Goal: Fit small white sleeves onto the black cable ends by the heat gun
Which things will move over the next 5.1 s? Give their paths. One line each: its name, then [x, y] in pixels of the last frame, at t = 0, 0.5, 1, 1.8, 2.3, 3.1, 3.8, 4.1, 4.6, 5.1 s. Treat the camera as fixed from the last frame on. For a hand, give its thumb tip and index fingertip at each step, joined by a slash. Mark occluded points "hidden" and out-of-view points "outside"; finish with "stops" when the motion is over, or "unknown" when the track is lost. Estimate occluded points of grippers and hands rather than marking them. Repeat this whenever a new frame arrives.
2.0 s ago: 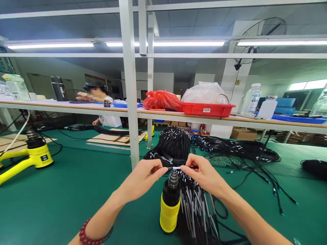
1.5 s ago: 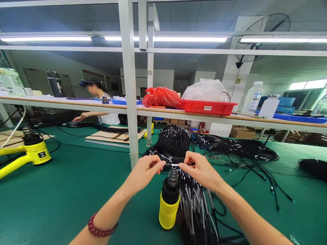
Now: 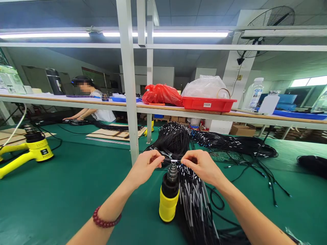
left hand: [166, 155]/[163, 165] [165, 153]/[161, 167] [165, 159]/[165, 161] [165, 152]/[155, 170] [167, 156]/[161, 168] [167, 155]/[160, 172] [167, 155]/[163, 167] [169, 158]/[166, 161] [166, 159]/[168, 160] [164, 153]/[158, 169]

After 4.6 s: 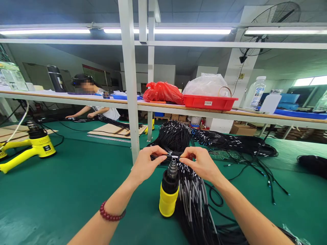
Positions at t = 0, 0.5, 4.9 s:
left hand: [167, 156]/[168, 157] [165, 150]/[158, 166] unknown

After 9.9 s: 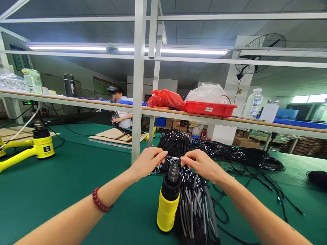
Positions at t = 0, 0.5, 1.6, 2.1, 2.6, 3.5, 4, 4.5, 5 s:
black cable with white sleeve: [175, 158] [176, 157] [176, 157] [174, 157] [176, 156] [174, 158] [203, 177] hidden hidden
black cable with white sleeve: hidden hidden hidden hidden hidden hidden hidden outside [148, 232]
left hand: [169, 152]/[163, 164] [170, 153]/[165, 159] [169, 153]/[167, 161] [167, 148]/[158, 166] [163, 145]/[163, 162] [168, 151]/[162, 164] [151, 175]/[150, 177] outside [125, 197]/[121, 204]
right hand: [181, 158]/[182, 168] [181, 159]/[184, 165] [182, 159]/[183, 165] [181, 158]/[183, 168] [181, 155]/[184, 169] [180, 157]/[184, 167] [194, 161]/[196, 169] unknown

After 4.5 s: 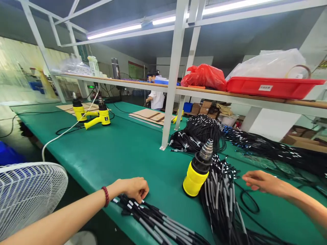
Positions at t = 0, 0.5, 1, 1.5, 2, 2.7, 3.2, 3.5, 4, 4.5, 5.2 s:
black cable with white sleeve: [156, 212] [184, 184] [234, 148] [218, 136] [213, 138] stops
left hand: [138, 204]/[140, 201] [166, 156]/[162, 160] [217, 130]/[212, 138] [210, 135]/[200, 145] [205, 130]/[197, 145] [206, 132]/[197, 139] [206, 132]/[199, 137] [206, 129]/[197, 142] [207, 130]/[200, 137] [205, 127]/[197, 140] [207, 131]/[201, 139]

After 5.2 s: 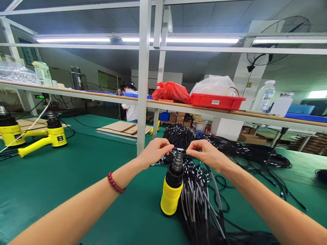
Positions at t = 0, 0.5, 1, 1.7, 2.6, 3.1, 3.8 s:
left hand: [176, 145]/[171, 153] [174, 143]/[167, 155] [174, 144]/[168, 152] [175, 148]/[176, 148] [173, 142]/[169, 154] [175, 145]/[169, 151] [175, 144]/[172, 148]

